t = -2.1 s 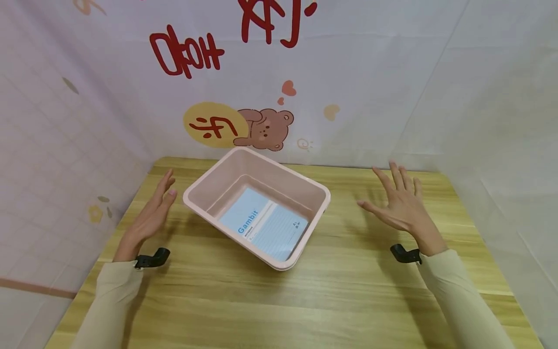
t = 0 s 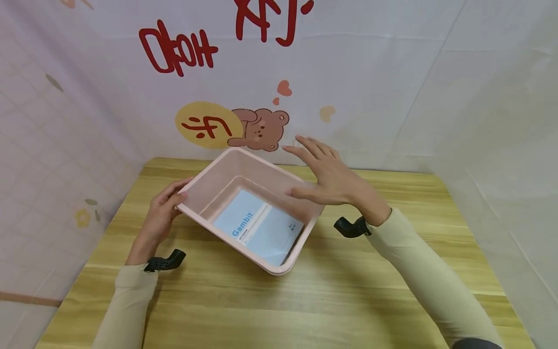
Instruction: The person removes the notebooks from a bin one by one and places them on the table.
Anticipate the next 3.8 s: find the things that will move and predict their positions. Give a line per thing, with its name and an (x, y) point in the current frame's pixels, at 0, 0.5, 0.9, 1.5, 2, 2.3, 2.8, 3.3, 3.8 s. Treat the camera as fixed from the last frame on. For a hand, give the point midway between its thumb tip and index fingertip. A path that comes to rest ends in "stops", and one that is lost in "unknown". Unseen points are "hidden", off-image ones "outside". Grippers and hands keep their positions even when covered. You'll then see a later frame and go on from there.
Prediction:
right hand: (286, 170) (260, 171) (237, 179) (219, 190) (210, 201) (212, 209) (216, 218) (220, 228) (224, 230)

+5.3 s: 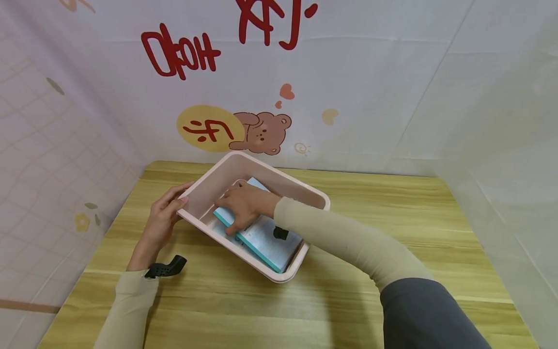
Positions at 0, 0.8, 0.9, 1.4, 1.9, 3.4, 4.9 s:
light blue Gambit notebook: (261, 225) (254, 214) (253, 213) (257, 207) (264, 193) (353, 157) (415, 199)
right hand: (218, 219) (210, 198) (209, 195) (214, 184) (226, 158) (333, 117) (389, 167)

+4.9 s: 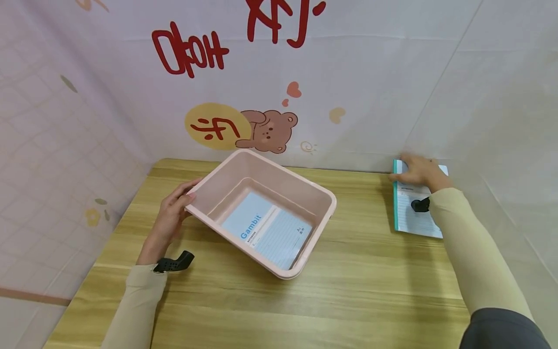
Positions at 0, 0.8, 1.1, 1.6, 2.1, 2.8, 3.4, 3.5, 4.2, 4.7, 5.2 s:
right hand: (396, 166) (392, 178) (393, 179) (393, 175) (391, 166) (376, 156) (350, 150) (344, 149) (304, 146) (272, 147) (239, 153)

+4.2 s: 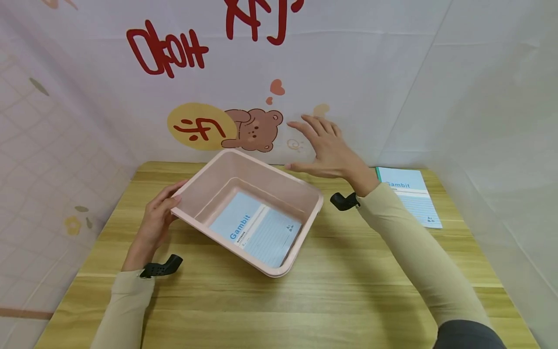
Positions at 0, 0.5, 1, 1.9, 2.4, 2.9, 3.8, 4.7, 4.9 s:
right hand: (288, 144) (256, 146) (222, 153) (203, 177) (207, 192) (212, 212) (223, 231) (220, 224) (217, 223)

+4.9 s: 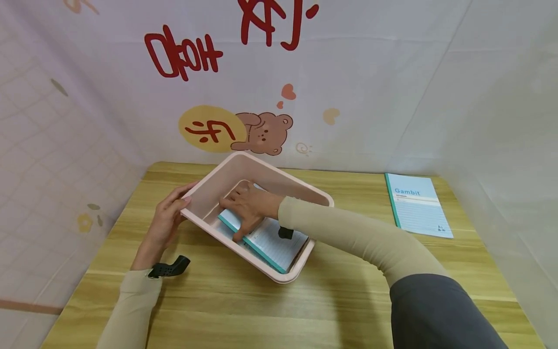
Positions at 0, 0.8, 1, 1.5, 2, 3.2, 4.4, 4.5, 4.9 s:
light blue Gambit notebook: (263, 228) (260, 216) (258, 212) (255, 206) (252, 195) (302, 145) (365, 166) (366, 171) (368, 188)
right hand: (226, 225) (220, 212) (217, 206) (215, 194) (215, 173) (270, 106) (342, 138) (343, 143) (345, 158)

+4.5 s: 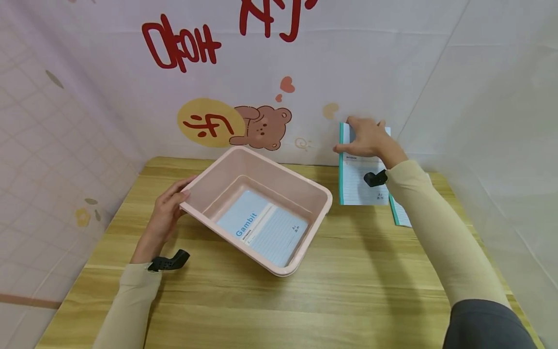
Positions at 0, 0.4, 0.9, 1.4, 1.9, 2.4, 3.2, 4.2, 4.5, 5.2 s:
light blue Gambit notebook: (364, 165) (366, 182) (363, 190) stops
right hand: (342, 137) (343, 153) (341, 167) (339, 169) (340, 170) (338, 167) (327, 152) (283, 152) (272, 157) (234, 177)

